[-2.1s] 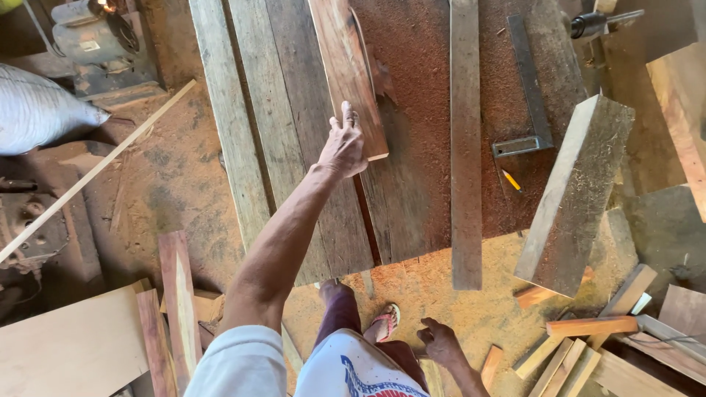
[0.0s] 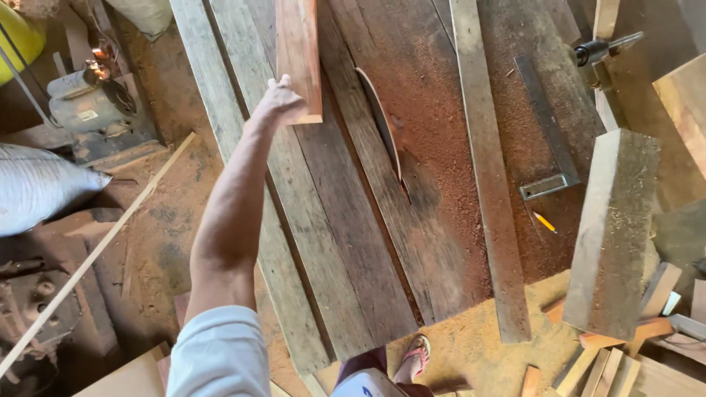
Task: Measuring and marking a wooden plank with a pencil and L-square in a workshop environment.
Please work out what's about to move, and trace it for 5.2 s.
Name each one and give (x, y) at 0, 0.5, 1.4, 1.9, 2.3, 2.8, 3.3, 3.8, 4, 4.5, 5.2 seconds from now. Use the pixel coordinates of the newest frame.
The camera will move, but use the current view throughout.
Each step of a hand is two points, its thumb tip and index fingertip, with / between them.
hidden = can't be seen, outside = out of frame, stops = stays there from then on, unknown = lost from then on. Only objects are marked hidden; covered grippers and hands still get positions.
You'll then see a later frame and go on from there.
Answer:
short reddish wooden plank: (298, 53) (311, 139) (357, 320) (359, 310) (334, 340) (338, 286) (349, 291) (345, 293) (348, 306) (341, 301) (341, 301)
metal L-square: (552, 132) (552, 132) (552, 132) (552, 132) (552, 132) (534, 131) (572, 184) (596, 227) (432, 346) outside (241, 280)
left hand: (311, 111)/(286, 73) (321, 226)/(320, 210) outside (398, 360)/(329, 350) (358, 365)/(361, 310) (343, 336)/(352, 301) (391, 395)/(374, 379) outside/(372, 393) outside/(374, 391) outside (261, 277)/(261, 272)

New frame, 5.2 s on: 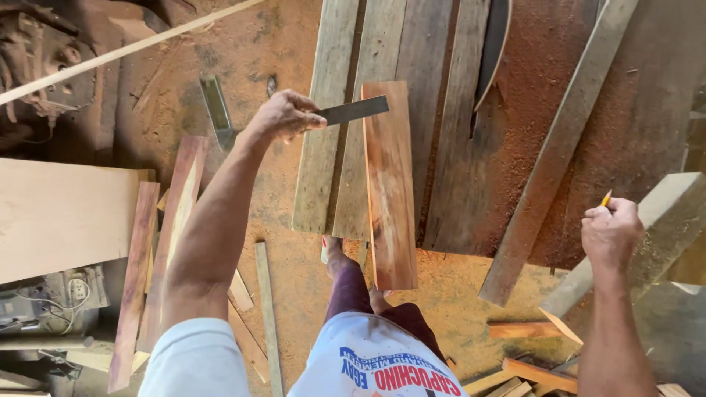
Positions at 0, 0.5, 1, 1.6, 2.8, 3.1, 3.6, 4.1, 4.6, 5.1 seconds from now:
short reddish wooden plank: (390, 184) (390, 184) (390, 184) (390, 184) (390, 184) (386, 155) (387, 138) stops
metal L-square: (296, 122) (288, 116) (288, 112) (291, 107) (273, 195) (290, 238) (299, 234) (301, 232) stops
short yellow pencil: (606, 202) (429, 188) (410, 156) (407, 136) (380, 298) (390, 275) (423, 286) (425, 275) (423, 264) (419, 242)
left hand: (322, 123)/(321, 121) (324, 117)/(323, 115) (322, 112)/(323, 111) (325, 114)/(324, 108) (298, 194)/(302, 194) (316, 234)/(314, 232) (330, 234)/(323, 229) (331, 231)/(327, 226) stops
right hand: (603, 211)/(598, 205) (429, 194)/(425, 189) (412, 161)/(411, 156) (413, 138)/(409, 138) (387, 286)/(387, 293) (389, 280)/(393, 285) (423, 292)/(421, 290) (427, 282)/(423, 275) (425, 272)/(423, 265) (423, 248)/(419, 244)

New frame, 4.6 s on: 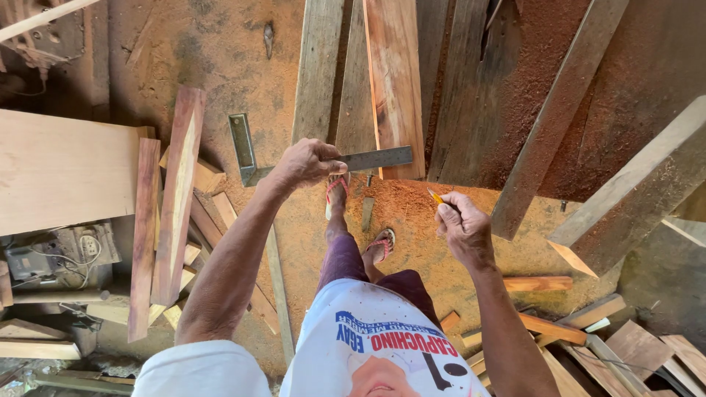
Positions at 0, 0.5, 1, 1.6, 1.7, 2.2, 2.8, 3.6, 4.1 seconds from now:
metal L-square: (313, 168) (312, 166) (312, 169) (395, 215) (495, 169) (614, 115) (591, 115) stops
short yellow pencil: (438, 200) (433, 178) (421, 170) (458, 242) (492, 220) (605, 151) (478, 227) (397, 197) (395, 196)
long thin gray wooden board: (564, 97) (564, 97) (564, 97) (564, 97) (564, 97) (563, 85) (476, 93) (370, 120) (371, 116)
left hand: (345, 168)/(339, 164) (346, 166)/(340, 165) (348, 169)/(343, 162) (439, 243)/(438, 240) (514, 233)/(524, 231) (524, 211)/(522, 199) (441, 276)/(441, 270) (391, 98)/(368, 45) (391, 95)/(373, 43)
right hand: (441, 206)/(438, 200) (437, 182)/(433, 179) (427, 166)/(425, 180) (468, 248)/(468, 244) (533, 237)/(529, 239) (606, 161)/(603, 162) (478, 233)/(479, 230) (396, 202)/(404, 205) (395, 200)/(403, 203)

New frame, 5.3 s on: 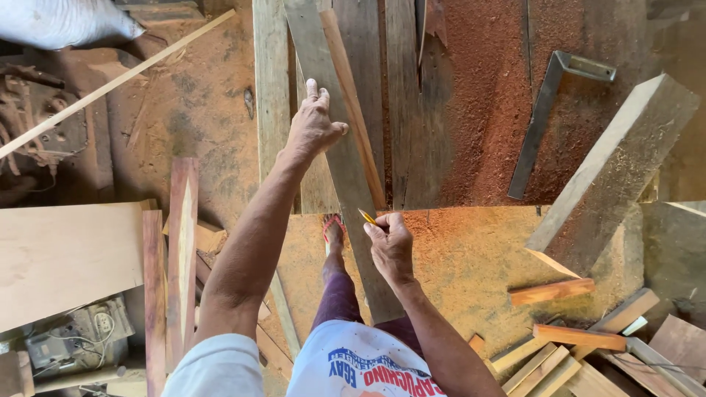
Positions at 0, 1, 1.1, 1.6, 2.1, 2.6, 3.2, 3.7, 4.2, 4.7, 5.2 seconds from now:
short reddish wooden plank: (349, 109) (349, 109) (349, 109) (349, 109) (349, 109) (324, 115) (352, 157) (399, 191) (409, 184) (411, 175) (409, 170)
short yellow pencil: (368, 218) (324, 19) (329, 23) (413, 261) (466, 216) (517, 173) (566, 163) stops
long thin gray wooden board: (340, 149) (337, 135) (341, 136) (342, 147) (438, 111) (524, 83) (538, 103) stops
left hand: (342, 128)/(319, 87) (345, 157)/(319, 85) (346, 158)/(321, 86) (346, 156)/(321, 82) (312, 155)/(303, 160) (380, 184)/(314, 158) (385, 199)/(326, 164) (434, 234)/(384, 185) (438, 225)/(394, 173) (441, 216)/(396, 166) (439, 213)/(396, 162)
right hand: (368, 223)/(376, 224) (334, 22)/(333, 28) (339, 27)/(339, 34) (414, 264)/(414, 273) (468, 261)/(454, 258) (522, 179)/(524, 185) (386, 279)/(410, 239) (413, 294)/(442, 260) (419, 281)/(444, 245) (419, 273)/(447, 235) (433, 271)/(448, 237)

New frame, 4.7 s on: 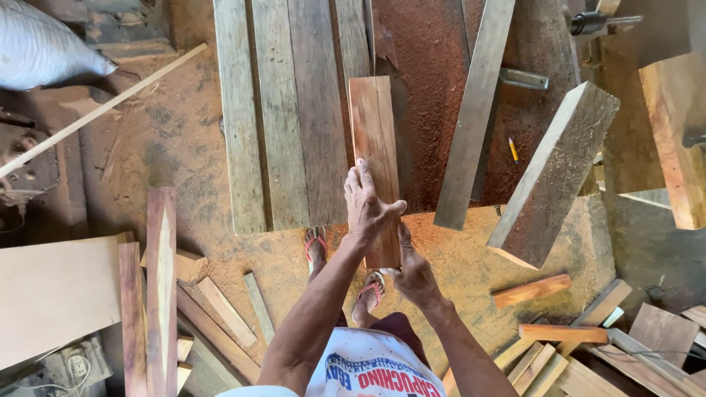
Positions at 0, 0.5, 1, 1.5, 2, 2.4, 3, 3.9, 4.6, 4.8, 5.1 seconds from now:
short reddish wooden plank: (375, 172) (373, 167) (372, 160) (373, 150) (373, 143) (372, 139) (376, 171) (376, 161) (376, 147) (375, 142) (375, 139)
left hand: (402, 205)/(356, 161) (400, 202)/(356, 158) (399, 193)/(354, 148) (399, 183)/(355, 137) (399, 175)/(356, 131) (398, 171)/(356, 127) (400, 205)/(356, 162) (402, 195)/(357, 151) (402, 181)/(357, 137) (402, 178)/(357, 133) (403, 173)/(358, 129)
right hand: (388, 263)/(409, 222) (400, 258)/(408, 223) (401, 251)/(404, 213) (404, 241)/(403, 204) (402, 233)/(403, 195) (401, 229)/(402, 193) (400, 267)/(405, 228) (403, 255)/(405, 218) (404, 241)/(405, 204) (405, 234)/(405, 198) (405, 232)/(405, 194)

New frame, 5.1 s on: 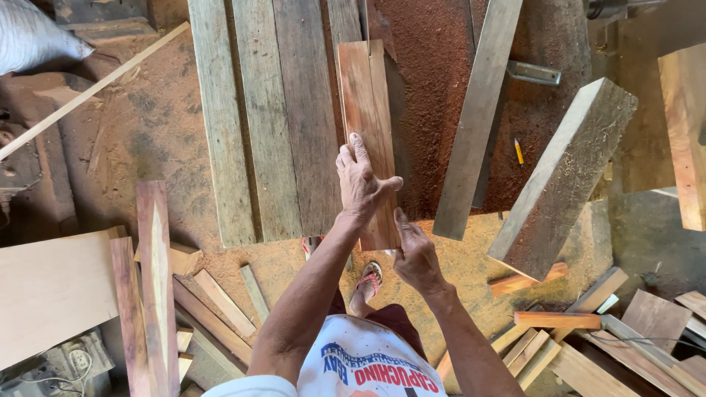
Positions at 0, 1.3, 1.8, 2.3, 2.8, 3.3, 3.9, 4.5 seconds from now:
short reddish wooden plank: (368, 144) (367, 125) (369, 110) (365, 96) (360, 99) (360, 92) (358, 74) (357, 65)
left hand: (399, 183)/(351, 135) (396, 162)/(349, 114) (398, 147)/(350, 98) (399, 135)/(348, 85) (355, 185)/(352, 146) (354, 186)/(349, 150) (358, 172)/(353, 125) (352, 159)/(351, 113)
right hand: (402, 244)/(401, 207) (403, 223)/(399, 186) (405, 208)/(402, 170) (396, 196)/(398, 155) (391, 192)/(395, 161) (397, 186)/(394, 156) (397, 168)/(394, 139) (393, 159)/(393, 131)

